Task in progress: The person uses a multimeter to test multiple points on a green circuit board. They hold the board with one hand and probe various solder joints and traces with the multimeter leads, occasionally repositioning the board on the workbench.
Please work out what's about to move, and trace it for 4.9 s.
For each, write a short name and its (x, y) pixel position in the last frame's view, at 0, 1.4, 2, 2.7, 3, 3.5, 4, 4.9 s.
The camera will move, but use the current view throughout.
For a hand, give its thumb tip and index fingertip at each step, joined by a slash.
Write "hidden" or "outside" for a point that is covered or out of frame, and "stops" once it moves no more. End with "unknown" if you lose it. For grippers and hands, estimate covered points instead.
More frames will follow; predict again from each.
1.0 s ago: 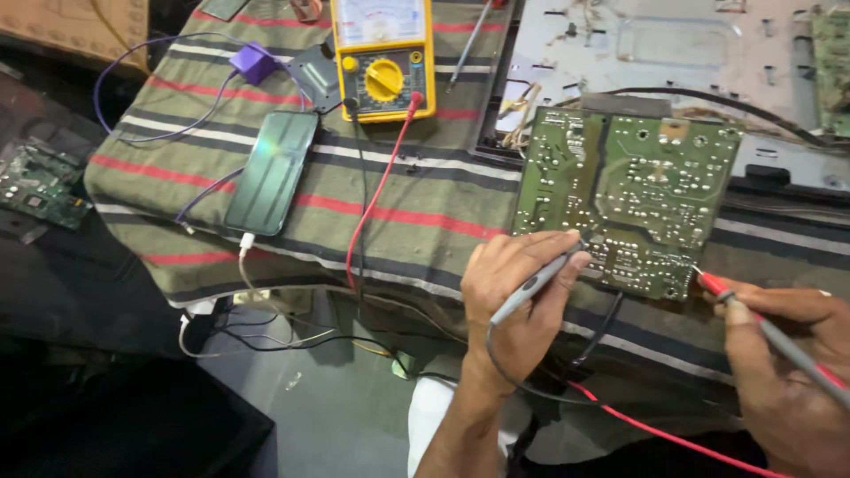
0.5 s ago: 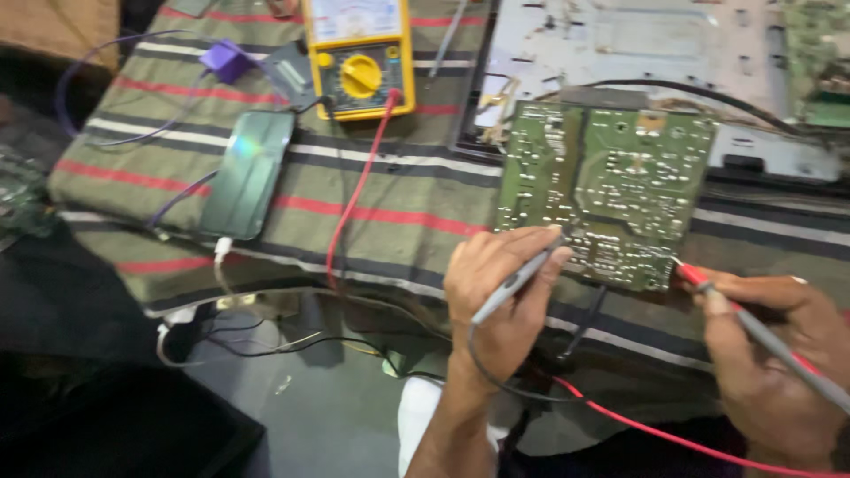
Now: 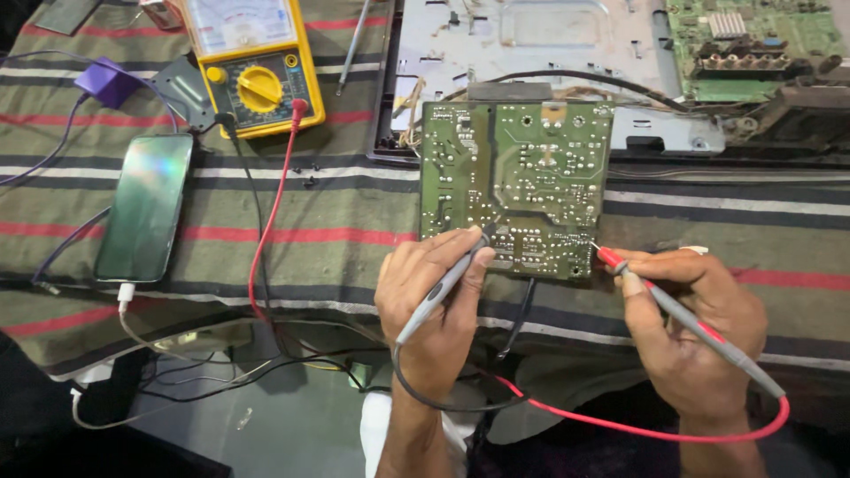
grey multimeter probe with black tip and lead: (441, 289) (444, 287) (440, 288) (439, 287) (440, 286) (438, 287) (355, 337) (310, 363)
red and grey multimeter probe with red lead: (691, 321) (682, 339) (668, 326) (668, 325) (670, 324) (670, 325) (670, 345) (638, 356)
left hand: (491, 253)/(473, 233) (493, 253)/(478, 233) (490, 252)/(472, 233) (492, 252)/(474, 230) (492, 252)/(473, 231) (488, 252)/(470, 232) (381, 298)/(373, 277) (329, 335)/(346, 317)
right hand: (628, 276)/(636, 268) (618, 291)/(625, 289) (613, 281)/(625, 269) (611, 279)/(621, 267) (616, 277)/(625, 266) (614, 276)/(625, 266) (632, 288)/(648, 283) (609, 308)/(623, 305)

